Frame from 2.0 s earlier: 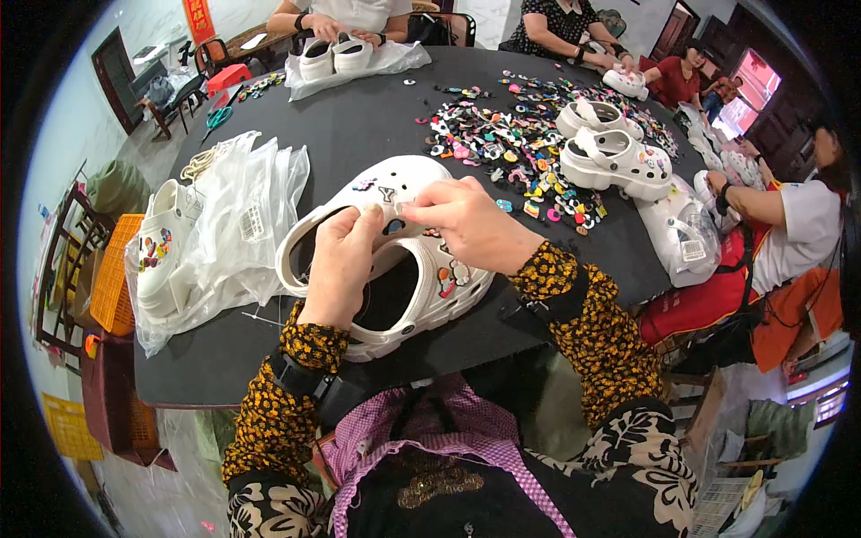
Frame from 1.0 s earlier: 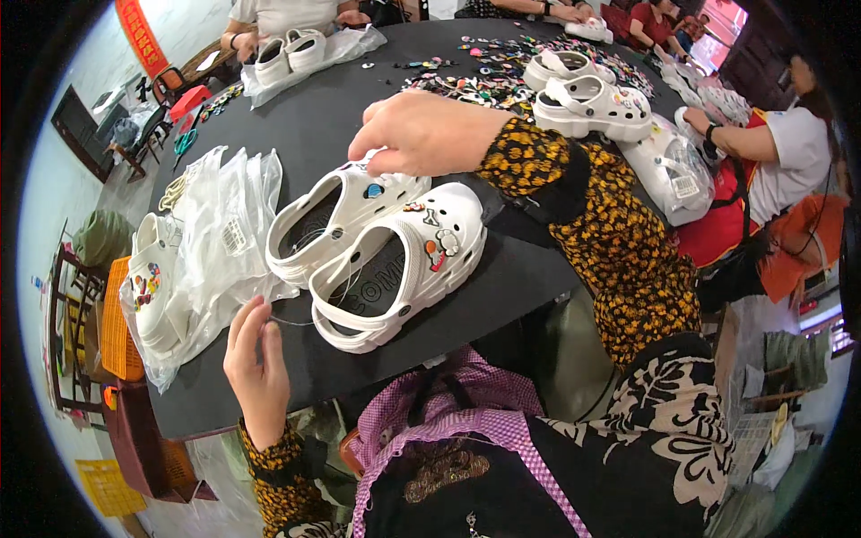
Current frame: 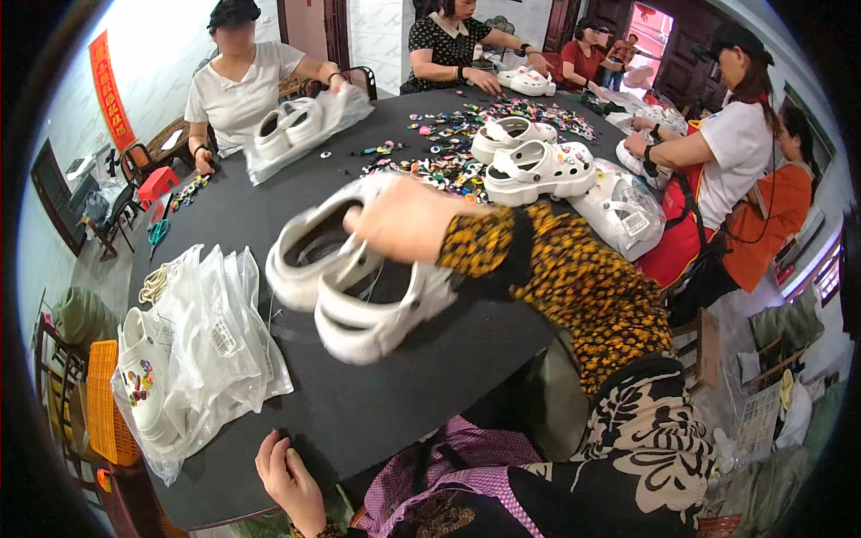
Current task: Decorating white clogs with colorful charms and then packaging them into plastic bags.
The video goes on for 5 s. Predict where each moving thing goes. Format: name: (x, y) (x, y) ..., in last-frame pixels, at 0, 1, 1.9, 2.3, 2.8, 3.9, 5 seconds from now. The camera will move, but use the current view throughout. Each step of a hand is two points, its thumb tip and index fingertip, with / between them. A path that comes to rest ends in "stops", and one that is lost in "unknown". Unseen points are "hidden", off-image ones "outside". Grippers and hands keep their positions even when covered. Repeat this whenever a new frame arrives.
white clog with blue charm: (330, 239) hidden hidden hidden hidden hidden (449, 122)
white clog with cartoon charms: (387, 307) hidden hidden hidden hidden hidden (529, 137)
green woven sack: outside outside outside outside (307, 531) outside outside
left hand: (286, 452)/(282, 442) outside outside outside (338, 496)/(337, 488) outside outside
right hand: (373, 227)/(375, 222) (397, 370)/(379, 371) (378, 425)/(364, 428) (377, 434)/(358, 437) (413, 447)/(388, 441) (427, 454)/(403, 454) (426, 431)/(404, 428)

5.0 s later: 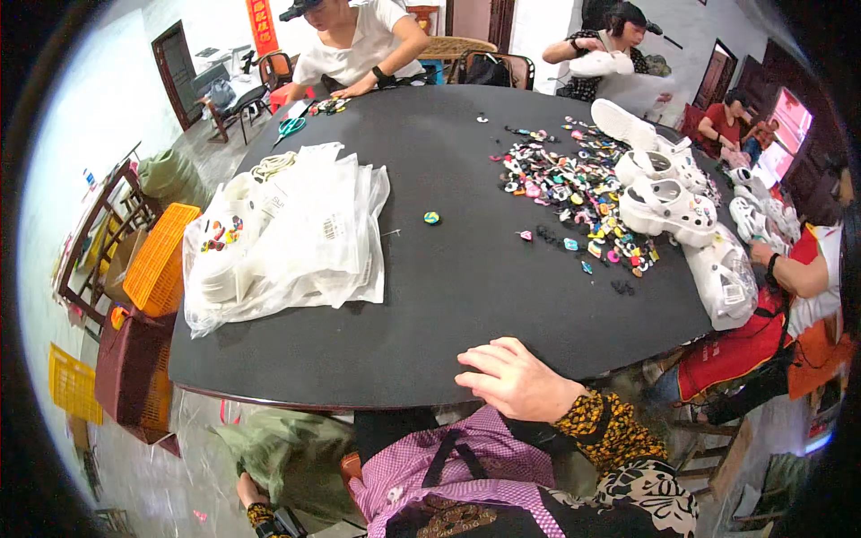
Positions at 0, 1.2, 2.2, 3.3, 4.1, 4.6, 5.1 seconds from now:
white clog with red and yellow charms: hidden hidden hidden (183, 455) (429, 144) (473, 216) (473, 207)
white clog with green and pink charms: hidden hidden hidden (235, 483) (430, 298) (520, 267) (520, 256)
clear plastic bag: hidden hidden hidden (204, 469) (426, 242) (504, 253) (508, 241)
left hand: (246, 463)/(253, 463) (343, 515)/(340, 519) (335, 475)/(337, 488) (181, 505)/(184, 504) (281, 121)/(312, 127) (428, 139)/(434, 132) (431, 240)/(412, 192)
right hand: (484, 392)/(468, 379) (406, 399)/(386, 399) (416, 392)/(394, 390) (404, 408)/(379, 403) (534, 300)/(527, 241) (615, 201)/(609, 200) (624, 178)/(618, 176)

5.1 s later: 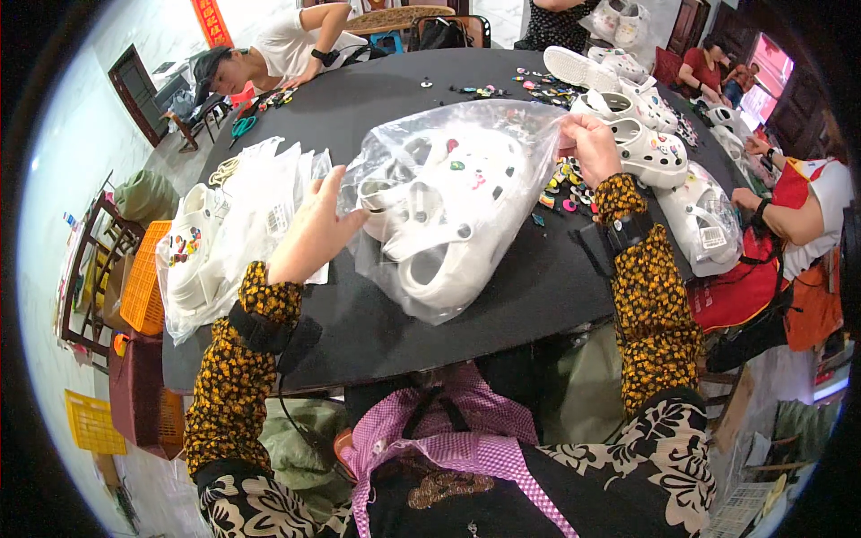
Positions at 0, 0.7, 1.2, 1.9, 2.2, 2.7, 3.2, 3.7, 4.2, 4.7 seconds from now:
white clog with red and yellow charms: (410, 175) (434, 192) (436, 195) (441, 197) (466, 233) (482, 280) (426, 287) (527, 179) (549, 170) (349, 205)
white clog with green and pink charms: (464, 215) (512, 207) (517, 206) (529, 193) (543, 195) (540, 184) (499, 184) (601, 146) (613, 185) (558, 201)
clear plastic bag: (451, 202) (468, 212) (468, 211) (476, 226) (507, 247) (521, 256) (432, 242) (334, 240) (347, 238) (377, 195)
left hand: (363, 214)/(341, 172) (389, 166)/(386, 181) (381, 185)/(387, 201) (411, 201)/(414, 207) (381, 167)/(379, 181) (431, 195)/(434, 225) (322, 185)/(329, 188) (208, 179)/(216, 162) (231, 128)/(243, 106) (278, 96)/(280, 73)
right hand: (563, 122)/(556, 121) (472, 300)/(456, 276) (530, 237)/(532, 232) (491, 262)/(496, 239) (545, 247)/(550, 226) (619, 244)/(618, 235) (587, 242)/(599, 225) (646, 169)/(648, 160) (606, 187)/(616, 179) (538, 205)/(543, 127)

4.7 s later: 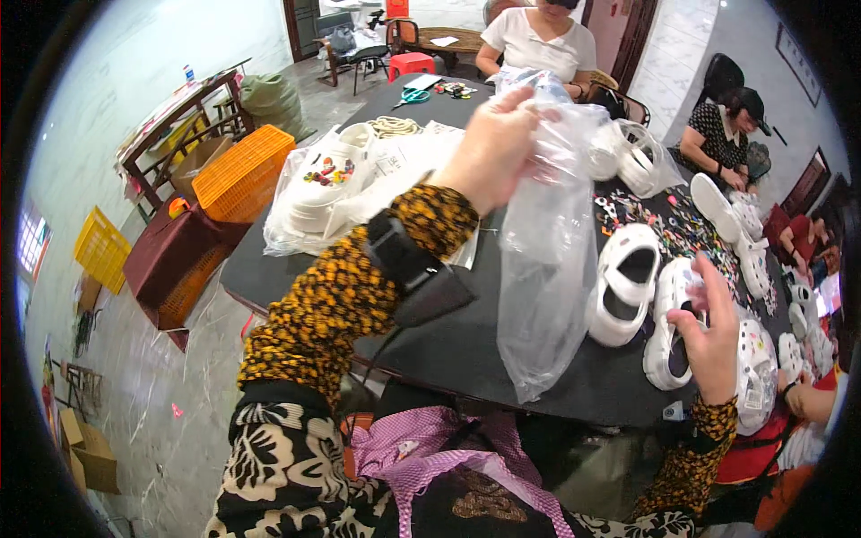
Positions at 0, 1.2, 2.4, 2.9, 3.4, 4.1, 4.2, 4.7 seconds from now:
clear plastic bag: (545, 235) (490, 83) (387, 198) (408, 201) (408, 201) hidden hidden hidden
white clog with multicolored charm cluster: (330, 182) (330, 182) (234, 181) (304, 160) (338, 183) (324, 183) stops
stack of plastic bags: (390, 182) (390, 182) (390, 182) (390, 182) (390, 182) (390, 182) (390, 182) (416, 203)
left hand: (541, 113)/(537, 90) (410, 174)/(410, 168) (219, 165)/(215, 167) (300, 150)/(290, 133) (342, 180)/(338, 157) (328, 180)/(330, 159) (324, 178)/(328, 158) (328, 177)/(325, 154)
right hand: (672, 317)/(701, 262) (497, 56)/(491, 26) (370, 182)/(355, 160) (368, 212)/(360, 182) (416, 161)/(466, 127) (445, 199)/(502, 178) (444, 194)/(501, 179) (457, 198)/(504, 196)

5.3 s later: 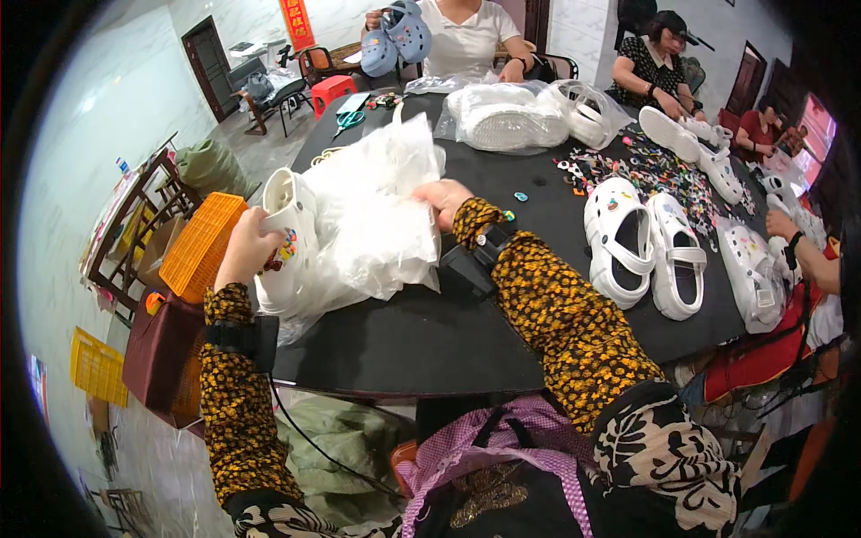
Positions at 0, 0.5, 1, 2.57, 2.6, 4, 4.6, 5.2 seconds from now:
white clog with green and pink charms: (675, 256) (675, 256) (675, 256) (640, 246) (639, 245) (579, 264) (572, 264) (574, 280)
white clog with multicolored charm cluster: (285, 242) (300, 234) (332, 229) (351, 222) stops
stack of plastic bags: (370, 222) (555, 104) (744, 188) (792, 220) (792, 220) hidden hidden hidden
round pink charm: hidden hidden hidden hidden hidden (631, 249) (647, 244) (616, 270)
left hand: (280, 232)/(271, 217) (277, 220)/(273, 215) (312, 216)/(308, 204) (615, 230)/(584, 230) (613, 226)/(586, 230) (530, 227)/(547, 214) (563, 274)/(548, 268) (557, 312)/(550, 308)
right hand: (411, 194)/(405, 186) (619, 110)/(603, 97) (756, 222)/(759, 208) (650, 263)/(640, 254) (647, 263)/(637, 253) (636, 247)/(634, 241) (650, 240)/(647, 240) (622, 272)/(623, 261)

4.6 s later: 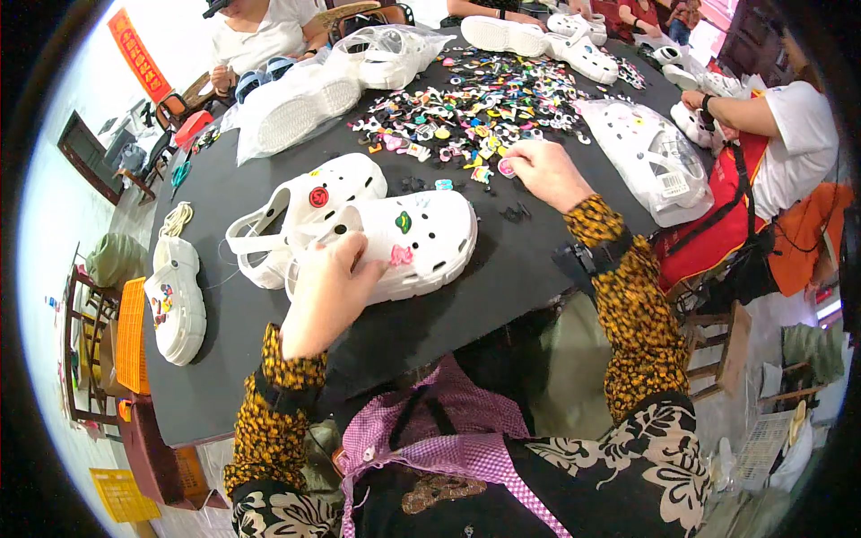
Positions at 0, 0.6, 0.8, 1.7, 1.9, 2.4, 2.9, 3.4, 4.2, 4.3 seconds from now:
white clog with green and pink charms: (387, 246) (376, 277) (376, 278) (378, 273) (374, 278) (370, 281) stops
round pink charm: (507, 167) (431, 239) (440, 243) (441, 236) (408, 235) (389, 244) (386, 250) (386, 255) (384, 264) (385, 257)
left hand: (379, 265)/(356, 265) (380, 322)/(360, 326) (383, 316)/(362, 324) (388, 302)/(362, 316) (384, 290)/(371, 293) (378, 285)/(379, 275) (381, 288)/(384, 273) (386, 294)/(382, 293) (388, 298)/(382, 296) (384, 294)/(385, 280)
right hand: (508, 160)/(508, 161) (446, 238)/(435, 223) (452, 245)/(439, 228) (455, 247)/(446, 231) (428, 239)/(416, 229) (407, 246)/(399, 235) (414, 259)/(395, 246) (429, 278)/(392, 253) (426, 286)/(386, 263) (419, 276)/(393, 258)

